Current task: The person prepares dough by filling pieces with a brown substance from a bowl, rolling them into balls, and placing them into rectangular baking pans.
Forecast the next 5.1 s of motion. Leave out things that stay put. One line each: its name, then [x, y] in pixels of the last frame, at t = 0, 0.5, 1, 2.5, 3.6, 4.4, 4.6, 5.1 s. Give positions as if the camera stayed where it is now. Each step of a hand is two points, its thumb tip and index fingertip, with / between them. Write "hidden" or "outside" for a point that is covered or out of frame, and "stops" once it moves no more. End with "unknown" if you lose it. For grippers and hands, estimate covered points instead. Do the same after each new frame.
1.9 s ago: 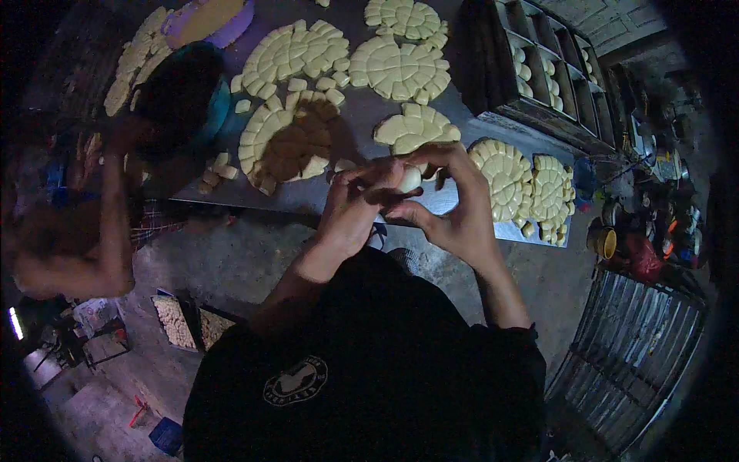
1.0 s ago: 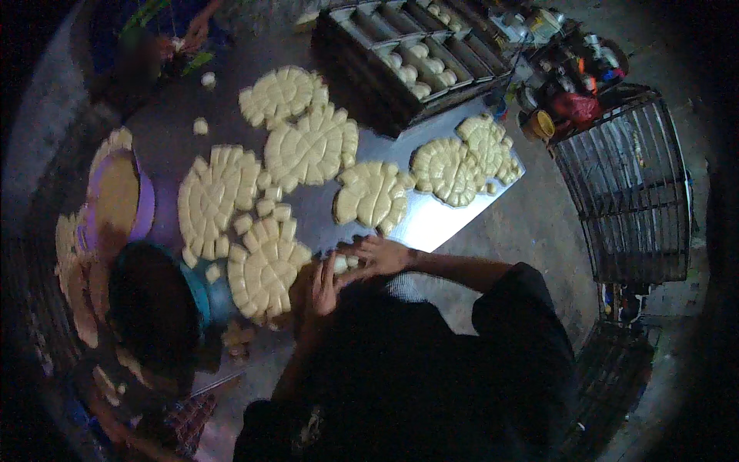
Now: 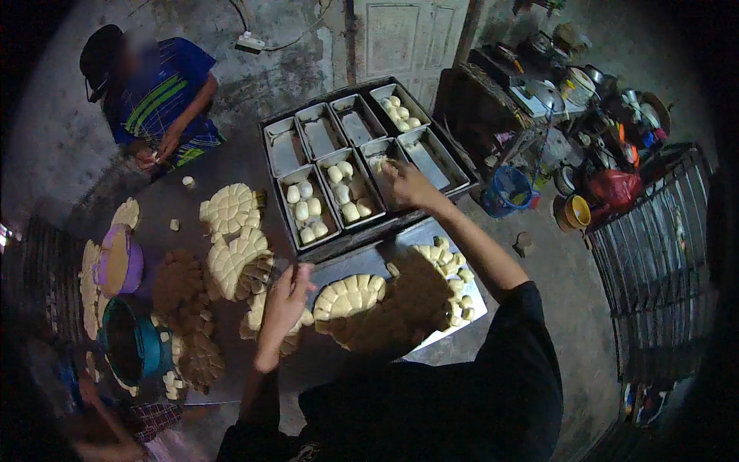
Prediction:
batch of filled dough balls: [385, 169] [388, 185] stops
filled dough ball: hidden hidden hidden hidden [149, 382] [213, 430] [222, 430] [167, 395]
left hand: [304, 268]/[309, 271] [416, 209]/[406, 197] [438, 208]/[421, 205] [175, 427]/[157, 399] [150, 396]/[156, 384] [197, 430]/[196, 423] [210, 421]/[210, 411] [151, 390]/[161, 381]
right hand: [382, 165]/[387, 163] [387, 179]/[375, 172] [402, 190]/[387, 185] [168, 399]/[152, 384] [133, 385]/[131, 377] [222, 443]/[201, 438] [214, 444]/[201, 439] [162, 409]/[139, 387]

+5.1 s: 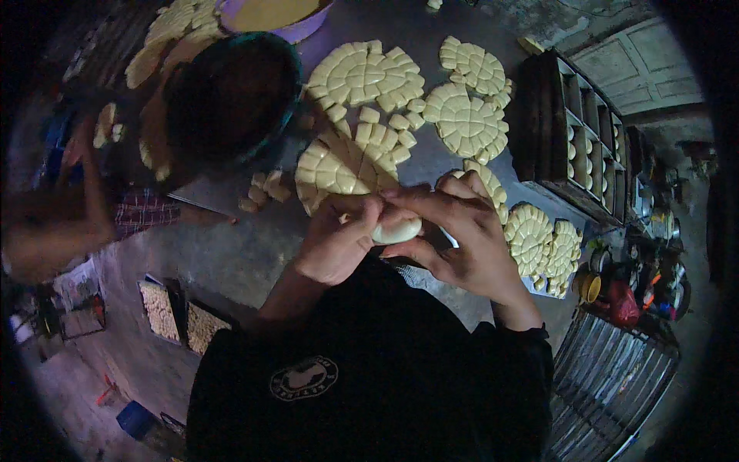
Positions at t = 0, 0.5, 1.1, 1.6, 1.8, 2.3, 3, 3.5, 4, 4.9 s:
filled dough ball: hidden hidden [531, 208] [408, 248] [269, 285] [283, 259] [303, 222] [478, 350] [502, 369] [399, 232]
left hand: [362, 206]/[395, 199] [371, 201]/[375, 177] [424, 255]/[426, 244] [425, 376]/[441, 321] [310, 319]/[295, 243] [233, 199]/[234, 183] [289, 233]/[310, 207] [459, 327]/[473, 326] [479, 344]/[496, 334] [360, 176]/[369, 174]
right hand: [395, 257]/[390, 200] [398, 241]/[406, 224] [536, 208]/[532, 201] [399, 283]/[397, 236] [289, 266]/[281, 185] [240, 158]/[234, 146] [332, 259]/[316, 196] [474, 357]/[479, 349] [488, 373]/[511, 351] [413, 228]/[410, 218]

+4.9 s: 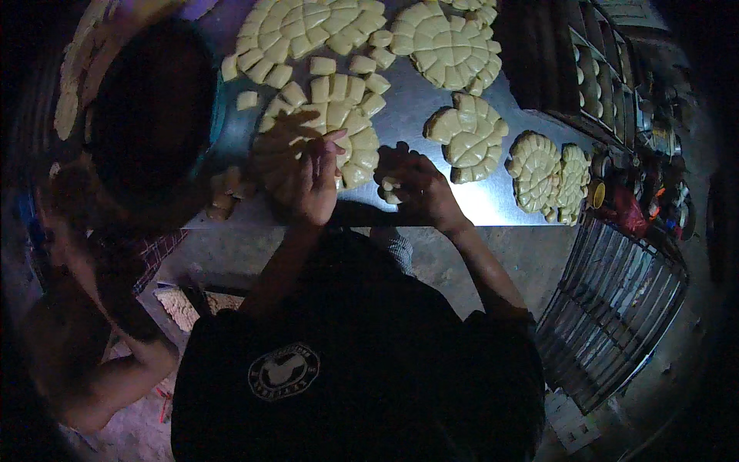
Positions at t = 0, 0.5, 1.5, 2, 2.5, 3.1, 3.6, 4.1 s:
filled dough ball: hidden hidden [223, 307] [212, 202] [288, 229] [502, 307] [499, 332] [395, 236]
left hand: [329, 147]/[340, 137] [362, 191]/[360, 177] [275, 322]/[214, 282] [200, 234]/[194, 214] [246, 235]/[271, 196] [492, 299]/[505, 281] [492, 314]/[513, 308] [385, 225]/[391, 211]
right hand: [406, 185]/[400, 175] [485, 114]/[499, 112] [246, 317]/[180, 243] [205, 157]/[186, 154] [320, 254]/[278, 187] [515, 319]/[516, 323] [502, 342]/[522, 334] [380, 256]/[400, 214]

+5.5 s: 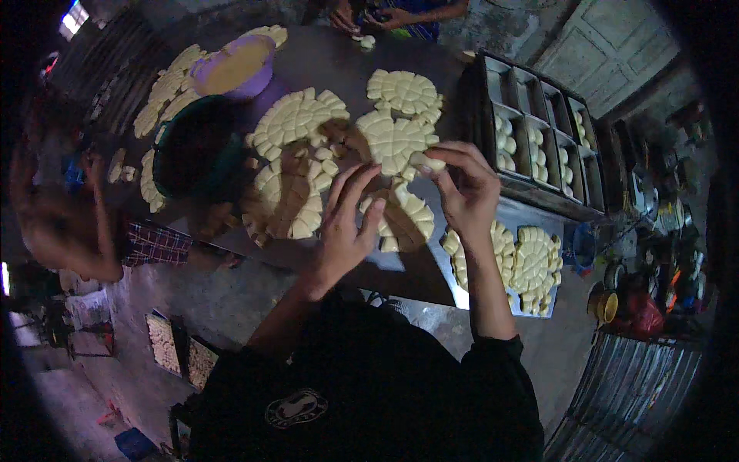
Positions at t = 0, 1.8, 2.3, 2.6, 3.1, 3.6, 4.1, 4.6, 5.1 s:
filled dough ball: [426, 162] [291, 169] [360, 283] [325, 240] [338, 244] [344, 249] stops
filled dough ball: hidden hidden hidden hidden hidden hidden [401, 130] [198, 159] [225, 148]
left hand: [381, 202]/[379, 173] [291, 191]/[301, 162] [357, 282]/[367, 261] [315, 210]/[338, 202] [323, 218]/[325, 211] [334, 192]/[339, 188] [339, 197]/[342, 178] [210, 155]/[209, 133] [216, 137]/[209, 127]
right hand: [431, 166]/[432, 154] [315, 205]/[303, 177] [384, 294]/[386, 284] [325, 278]/[313, 213] [344, 241]/[348, 226] [402, 197]/[407, 184] [413, 138]/[405, 119] [213, 154]/[209, 116] [238, 87]/[250, 81]

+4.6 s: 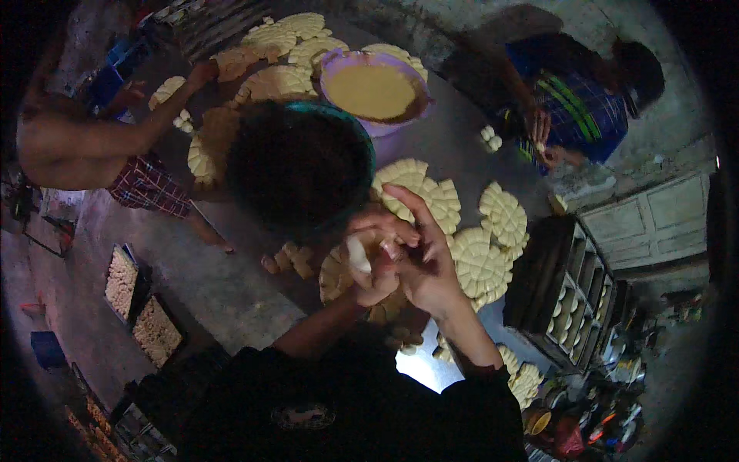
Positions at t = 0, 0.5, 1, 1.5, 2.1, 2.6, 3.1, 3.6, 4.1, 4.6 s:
filled dough ball: [363, 252] [400, 255] [432, 258] [489, 409] [474, 430] [403, 366] [423, 354] stops
filled dough ball: hidden hidden hidden hidden hidden hidden hidden [461, 325] [400, 309] [434, 328]
left hand: [389, 266]/[378, 211] [352, 189]/[344, 165] [395, 233]/[422, 235] [482, 406]/[494, 378] [459, 417]/[472, 402] [401, 362]/[408, 348] [392, 328]/[398, 320] [406, 351]/[407, 336] [420, 337]/[437, 279] [363, 207]/[349, 179]
right hand: [377, 249]/[390, 191] [374, 115]/[384, 113] [454, 265]/[462, 233] [479, 422]/[490, 419] [467, 438]/[486, 431] [390, 373]/[406, 353] [452, 344]/[465, 336] [464, 328]/[473, 317] [398, 295]/[423, 230] [372, 118]/[377, 111]

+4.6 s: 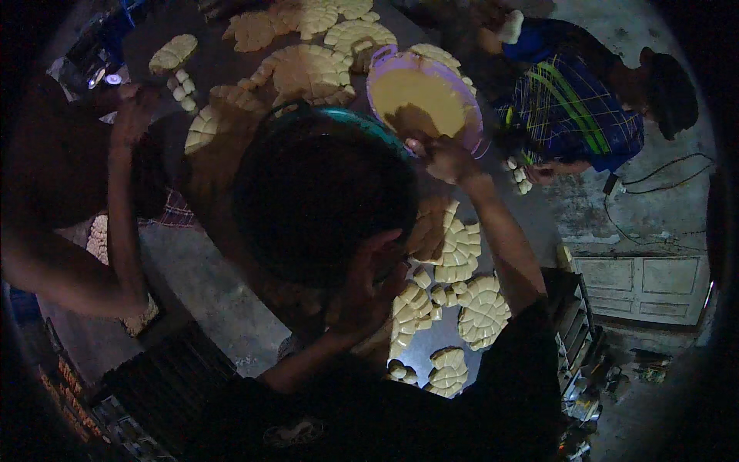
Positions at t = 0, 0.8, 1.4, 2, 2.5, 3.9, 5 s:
filled dough ball: [461, 413] [488, 424] outside [462, 424] [418, 381] hidden hidden
batch of filled dough balls: hidden hidden hidden hidden [409, 380] [571, 396] [556, 383]
left hand: [404, 271]/[391, 233] [475, 439]/[494, 411] outside [457, 413]/[462, 407] [410, 367]/[423, 356] [568, 405]/[564, 399] [541, 410]/[545, 399]
right hand: [416, 145]/[420, 134] [476, 433]/[498, 430] outside [449, 439]/[477, 425] [425, 382]/[429, 376] [565, 394]/[563, 383] [558, 376]/[561, 365]

